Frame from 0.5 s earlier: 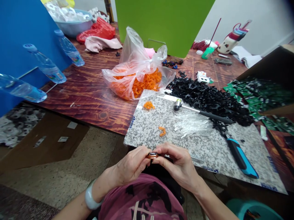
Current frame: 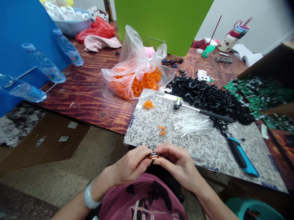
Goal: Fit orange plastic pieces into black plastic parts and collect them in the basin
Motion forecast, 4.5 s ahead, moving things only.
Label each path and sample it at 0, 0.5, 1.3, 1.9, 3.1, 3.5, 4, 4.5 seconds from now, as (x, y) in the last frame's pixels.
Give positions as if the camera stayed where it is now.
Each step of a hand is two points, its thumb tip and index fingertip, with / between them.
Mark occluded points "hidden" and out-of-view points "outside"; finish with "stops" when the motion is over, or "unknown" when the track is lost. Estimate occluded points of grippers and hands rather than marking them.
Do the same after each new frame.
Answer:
small black plastic part: hidden hidden hidden hidden hidden hidden (209, 96) (166, 139)
left hand: (150, 160)/(153, 165) (151, 161)/(152, 165) (150, 159)/(150, 166) (153, 161)/(152, 167) (151, 149)/(156, 150) (145, 151)/(149, 151) (152, 150)/(156, 151) (163, 141)/(166, 137)
right hand: (156, 160)/(154, 157) (154, 160)/(154, 158) (156, 162)/(154, 153) (157, 159)/(158, 159) (284, 186)/(284, 185) (227, 107)/(223, 106) (207, 97)/(204, 100) (174, 142)/(169, 149)

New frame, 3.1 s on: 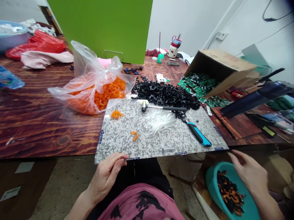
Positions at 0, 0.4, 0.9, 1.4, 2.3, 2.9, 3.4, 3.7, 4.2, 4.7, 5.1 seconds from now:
small black plastic part: hidden hidden (163, 96) (135, 145) (131, 147) (131, 148) (132, 148) (133, 147) (129, 145) (130, 148) (130, 157)
left hand: (122, 161)/(129, 160) (117, 165)/(122, 163) (123, 162)/(129, 161) (133, 148)/(137, 143) (128, 149)/(135, 149) (127, 152)/(131, 164) (129, 152)/(134, 164) (131, 150)/(138, 156) (128, 147)/(134, 146) (128, 152)/(133, 155) (130, 160)/(130, 173)
right hand: (225, 147)/(226, 146) (178, 102)/(176, 101) (161, 98)/(161, 100) (140, 146)/(139, 153) (172, 126)/(172, 127) (135, 156)/(133, 159) (135, 156)/(135, 160) (135, 156)/(133, 159) (134, 157)/(132, 156) (135, 152)/(139, 157) (136, 159)/(142, 163)

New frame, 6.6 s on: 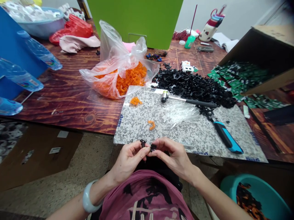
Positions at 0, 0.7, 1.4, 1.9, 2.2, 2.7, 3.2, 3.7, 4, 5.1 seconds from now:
left hand: (150, 149)/(151, 154) (150, 155)/(154, 159) (152, 153)/(155, 161) (149, 149)/(154, 156) (148, 147)/(154, 153) (150, 149)/(155, 155) (149, 149)/(155, 153) (146, 146)/(153, 151) (144, 145)/(151, 152) (146, 149)/(147, 160)
right hand: (153, 153)/(153, 146) (153, 154)/(154, 154) (155, 152)/(153, 150) (154, 150)/(152, 147) (153, 150)/(151, 147) (154, 150)/(152, 145) (154, 149)/(151, 145) (153, 149)/(151, 141) (150, 150)/(149, 148) (150, 149)/(152, 155)

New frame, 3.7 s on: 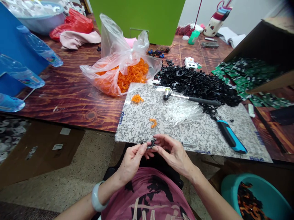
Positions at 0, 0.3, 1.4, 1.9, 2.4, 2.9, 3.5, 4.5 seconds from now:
left hand: (148, 144)/(155, 149) (145, 143)/(152, 150) (148, 147)/(149, 158) (149, 148)/(149, 158) (148, 147)/(148, 157) (149, 146)/(147, 156) (147, 142)/(148, 152) (149, 145)/(148, 154)
right hand: (155, 147)/(153, 139) (152, 148)/(151, 146) (151, 147)/(154, 153) (154, 144)/(154, 149) (154, 142)/(151, 144) (154, 140)/(153, 146) (155, 138)/(152, 142) (151, 137)/(147, 132)

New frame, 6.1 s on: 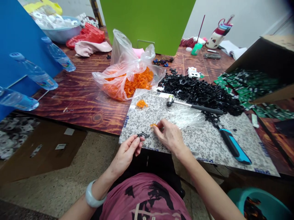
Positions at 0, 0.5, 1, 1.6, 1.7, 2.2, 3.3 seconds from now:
curved orange plastic piece: (153, 126) (158, 132) (159, 132) (152, 141) (152, 142) (150, 144) (153, 146)
small black plastic part: (143, 135) (143, 136) (146, 136) (150, 138) (150, 139) (149, 140) (152, 144)
left hand: (142, 139)/(145, 141) (142, 138)/(144, 141) (143, 137)/(147, 141) (148, 141)/(153, 149) (148, 142)/(153, 150) (148, 144)/(153, 152) (150, 150)/(153, 158)
right hand: (156, 127)/(158, 128) (159, 130)/(158, 130) (162, 130)/(160, 131) (156, 141)/(155, 139) (156, 141)/(154, 139) (155, 143)/(153, 141) (155, 148)/(153, 147)

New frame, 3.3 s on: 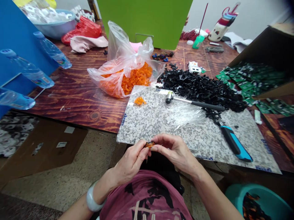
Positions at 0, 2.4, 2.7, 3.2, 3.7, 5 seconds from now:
small black plastic part: hidden (242, 109) (197, 121) (156, 135) (153, 136) (154, 134)
thin clear plastic strip: hidden hidden hidden hidden (195, 122) (151, 144)
left hand: (147, 149)/(150, 157) (146, 150)/(152, 147) (161, 148)/(169, 138) (154, 135)/(156, 135) (149, 133)/(154, 135) (152, 136)/(156, 134)
right hand: (153, 147)/(151, 146) (244, 104)/(240, 108) (207, 122)/(205, 122) (175, 133)/(172, 131) (197, 124)/(195, 125) (152, 144)/(151, 149)

